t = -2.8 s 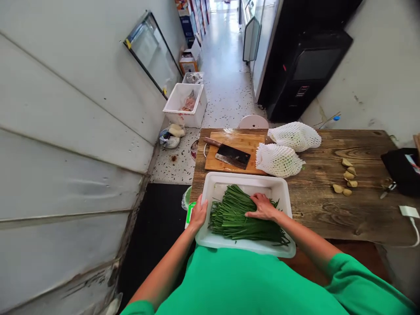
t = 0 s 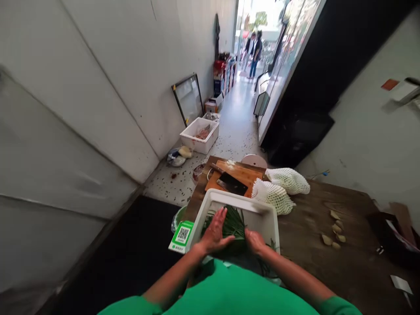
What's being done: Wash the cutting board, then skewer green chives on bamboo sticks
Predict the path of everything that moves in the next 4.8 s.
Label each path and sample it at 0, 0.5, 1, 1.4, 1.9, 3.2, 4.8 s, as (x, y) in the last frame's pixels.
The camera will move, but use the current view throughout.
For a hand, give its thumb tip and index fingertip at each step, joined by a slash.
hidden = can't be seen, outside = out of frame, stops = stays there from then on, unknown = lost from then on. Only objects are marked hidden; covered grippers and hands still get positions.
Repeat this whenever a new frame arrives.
bunch of green chives: (235, 234) (243, 230) (251, 233) (259, 230) (256, 238) (253, 235) hidden
shallow white plastic tray: (235, 231) (234, 232) (229, 226) (226, 225) (227, 227) (228, 229) (231, 234)
left hand: (232, 237)/(225, 209) (195, 227)/(187, 216) (196, 225)/(187, 215) (196, 225)/(187, 216) (196, 226)/(188, 216) (196, 226)/(188, 217) (180, 224)/(187, 216)
right hand: (242, 238)/(242, 237) (260, 222)/(255, 217) (277, 224)/(266, 216) (289, 222)/(275, 214) (282, 224)/(268, 216) (278, 218)/(267, 212) unknown

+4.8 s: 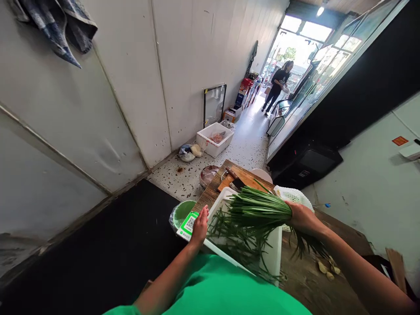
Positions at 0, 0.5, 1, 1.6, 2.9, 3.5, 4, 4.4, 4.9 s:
bunch of green chives: hidden (266, 236) (269, 238) (314, 235) (309, 279) (312, 276) (311, 274) (306, 271) (308, 272)
shallow white plastic tray: (243, 234) (243, 230) (243, 234) (237, 236) (249, 238) (257, 238) stops
left hand: (203, 211)/(207, 206) (209, 215)/(211, 208) (213, 216)/(213, 211) (213, 214)/(208, 208) (251, 239)/(231, 229) (284, 254)/(280, 241) (275, 254)/(274, 241) (274, 252)/(275, 239) (302, 261)/(299, 249)

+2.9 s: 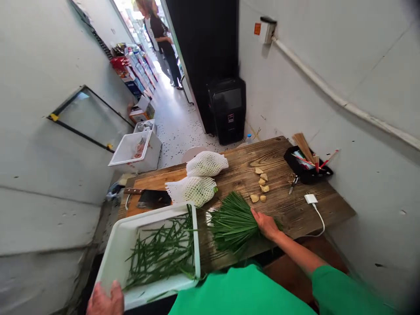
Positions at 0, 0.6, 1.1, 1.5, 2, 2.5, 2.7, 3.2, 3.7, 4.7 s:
bunch of green chives: (239, 223) (241, 218) (239, 218) (237, 217) (238, 216) (233, 217) (231, 218) (232, 219) (236, 217) (239, 213)
left hand: (117, 280)/(101, 285) (175, 248)/(172, 237) (169, 255)/(164, 243) (159, 261)/(153, 248) (183, 246)/(183, 232) (241, 217)/(255, 227) (232, 210)/(245, 210) (241, 219)/(242, 218) (248, 217)/(249, 216) (250, 218)/(252, 217)
right hand: (260, 221)/(251, 211) (264, 218)/(252, 200) (262, 221)/(249, 201) (260, 213)/(247, 201) (259, 214)/(248, 197) unknown

